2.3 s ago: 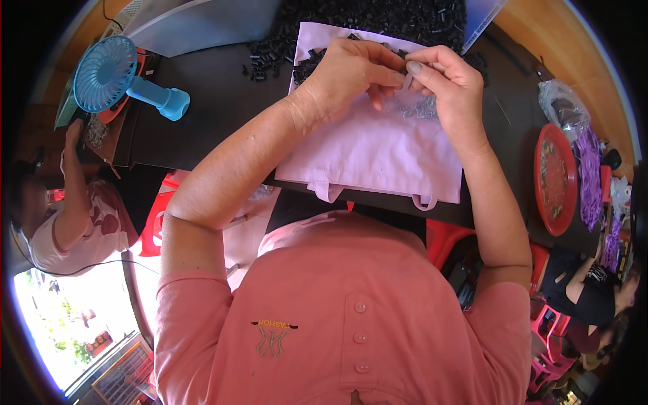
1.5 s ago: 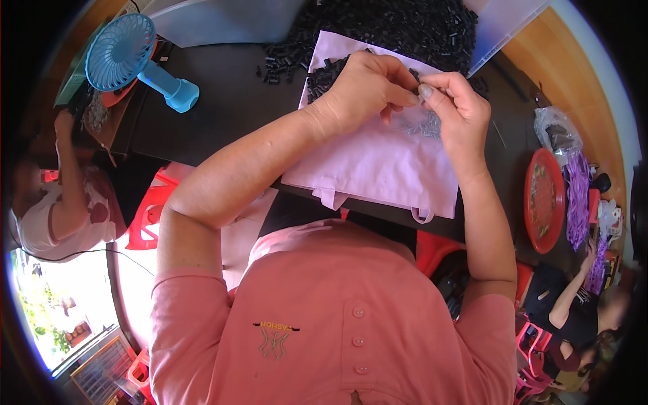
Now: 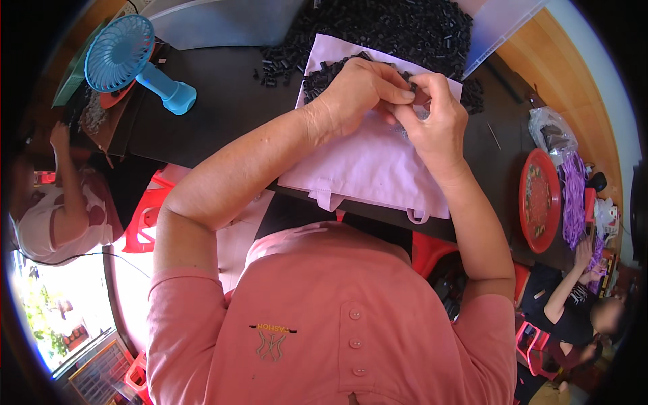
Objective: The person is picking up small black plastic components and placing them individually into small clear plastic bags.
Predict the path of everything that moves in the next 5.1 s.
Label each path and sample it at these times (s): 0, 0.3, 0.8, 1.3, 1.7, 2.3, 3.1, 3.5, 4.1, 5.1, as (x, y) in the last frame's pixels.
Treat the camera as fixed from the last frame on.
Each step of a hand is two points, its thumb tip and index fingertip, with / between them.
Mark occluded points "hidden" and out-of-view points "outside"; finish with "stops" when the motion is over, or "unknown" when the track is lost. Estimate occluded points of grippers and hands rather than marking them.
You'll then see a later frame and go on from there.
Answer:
small black plastic component: (414, 89) (421, 98) (426, 102) (428, 98) (422, 97) (426, 98) (397, 88) (391, 78) (413, 84) hidden
left hand: (408, 91)/(408, 92) (413, 84)/(414, 95) (410, 82)/(411, 93) (426, 105)/(422, 108) (419, 101)/(417, 107) (410, 82)/(415, 98) (391, 75)/(402, 82) (388, 71)/(397, 76) (404, 75)/(413, 83) (339, 46)/(357, 46)
right hand: (398, 100)/(414, 85) (402, 102)/(424, 92) (404, 108)/(431, 98) (409, 100)/(426, 99) (408, 103)/(421, 97) (405, 102)/(431, 96) (393, 94)/(414, 87) (385, 88)/(404, 66) (405, 97)/(416, 70) (366, 73)/(378, 70)

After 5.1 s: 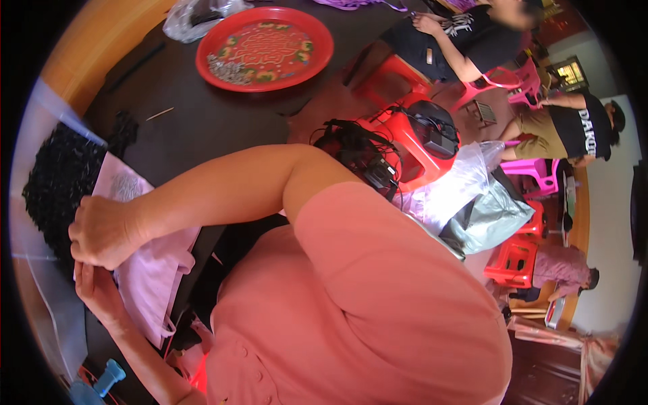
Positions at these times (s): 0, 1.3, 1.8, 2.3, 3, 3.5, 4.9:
small black plastic component: hidden hidden hidden (98, 254) (93, 233) hidden hidden
left hand: (82, 260)/(83, 240) (83, 261)/(88, 242) (85, 260)/(91, 244) (87, 253)/(95, 247) (83, 245)/(90, 241) unknown
right hand: (93, 260)/(91, 247) (98, 264)/(90, 245) (104, 263)/(96, 248) (106, 256)/(100, 246) (104, 237)/(89, 231) (89, 200)/(79, 195) (100, 204)/(95, 204)

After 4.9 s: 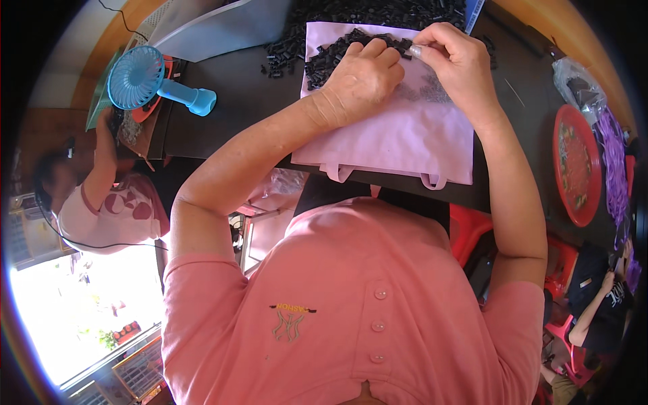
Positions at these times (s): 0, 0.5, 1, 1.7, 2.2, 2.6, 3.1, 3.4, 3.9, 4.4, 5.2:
small black plastic component: hidden hidden hidden hidden (410, 49) (411, 51) (405, 48) (402, 45) (404, 47) (380, 26) (355, 10)
left hand: (389, 84)/(391, 80) (400, 27)/(404, 35) (373, 48)/(388, 47) (373, 69)/(385, 64) (403, 57)/(404, 50) (405, 55)/(407, 51) (400, 52)/(405, 52) (396, 48)/(401, 48) (396, 46)/(404, 49) (373, 26)/(381, 29) (346, 10)/(353, 14)
right hand: (425, 47)/(424, 41) (419, 37)/(412, 22) (420, 32)/(419, 29) (422, 35)/(417, 31) (424, 38)/(421, 34) (419, 43)/(417, 41) (415, 47)/(412, 39) (408, 54)/(404, 39) (412, 46)/(407, 36) (417, 40)/(416, 33) (418, 57)/(417, 53)

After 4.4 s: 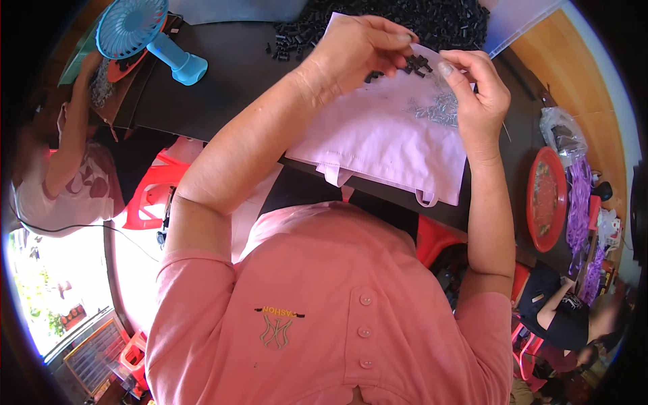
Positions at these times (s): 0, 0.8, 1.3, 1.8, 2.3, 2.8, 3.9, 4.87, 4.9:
small black plastic component: (413, 40) (395, 17) (421, 62) (428, 70) (431, 75) (432, 75) (423, 75) (441, 83) (440, 83)
small black plastic insert: hidden (422, 70) (430, 62) (432, 67) (432, 71) (434, 72) (424, 72) (444, 79) (443, 79)
left hand: (408, 38)/(412, 43) (386, 14)/(390, 20) (414, 64)/(416, 62) (423, 76)/(424, 71) (428, 82)/(428, 76) (429, 80)/(429, 75) (422, 82)/(422, 79) (426, 65)/(432, 78) (428, 66)/(432, 80)
right hand: (445, 65)/(447, 59) (428, 77)/(428, 72) (436, 65)/(432, 63) (437, 69)/(429, 61) (440, 71)/(432, 63) (441, 73)/(438, 68) (431, 73)/(434, 71) (429, 84)/(445, 76) (428, 84)/(443, 75)

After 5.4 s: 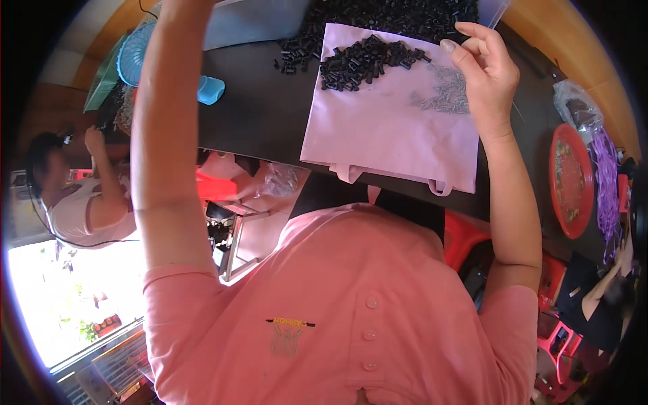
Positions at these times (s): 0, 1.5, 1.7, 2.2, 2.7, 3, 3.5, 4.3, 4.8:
small black plastic component: hidden (408, 41) (400, 45) (386, 45) (397, 54) (406, 58) (410, 73) (374, 32) (386, 46)
left hand: outside (397, 42)/(394, 40) (394, 47)/(393, 46) (380, 45)/(388, 41) (384, 50)/(397, 52) (396, 59)/(404, 58) (407, 80)/(408, 73) (367, 33)/(375, 31) (380, 49)/(384, 48)
right hand: (443, 44)/(453, 26) (393, 93)/(391, 91) (404, 86)/(400, 82) (398, 94)/(394, 87) (414, 64)/(413, 57) (420, 60)/(415, 51) (419, 68)/(412, 54) (425, 67)/(422, 61) (415, 65)/(415, 61)

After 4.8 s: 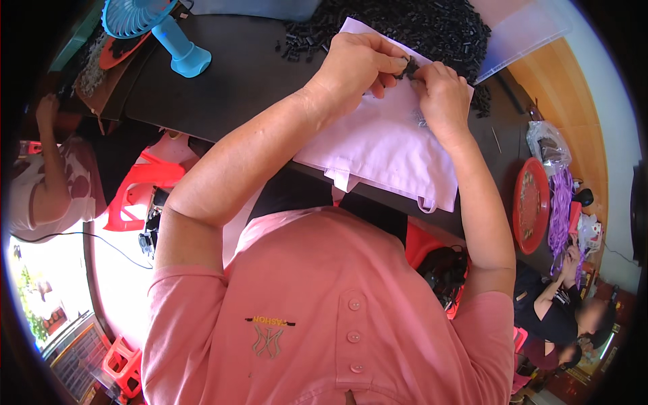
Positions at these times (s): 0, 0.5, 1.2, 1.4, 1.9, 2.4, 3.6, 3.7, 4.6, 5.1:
small black plastic component: (407, 61) (415, 70) (416, 74) (417, 76) (421, 80) (419, 78) (417, 76) (421, 80) hidden hidden
small black plastic insert: (413, 75) (418, 69) (426, 69) (421, 74) (422, 76) (420, 74) (418, 74) (422, 77) hidden hidden
left hand: (402, 62)/(403, 61) (411, 77)/(411, 73) (413, 75)/(414, 76) (413, 80)/(413, 80) (415, 86)/(414, 83) (414, 87)/(413, 85) (409, 76)/(412, 79) (411, 77)/(414, 80) outside (420, 57)/(425, 57)
right hand: (417, 82)/(419, 78) (422, 80)/(426, 73) (433, 74)/(431, 64) (431, 79)/(425, 69) (428, 78)/(425, 69) (425, 78)/(422, 68) (408, 88)/(420, 72) (410, 87)/(422, 74) (447, 68)/(468, 56) (469, 66)/(472, 62)

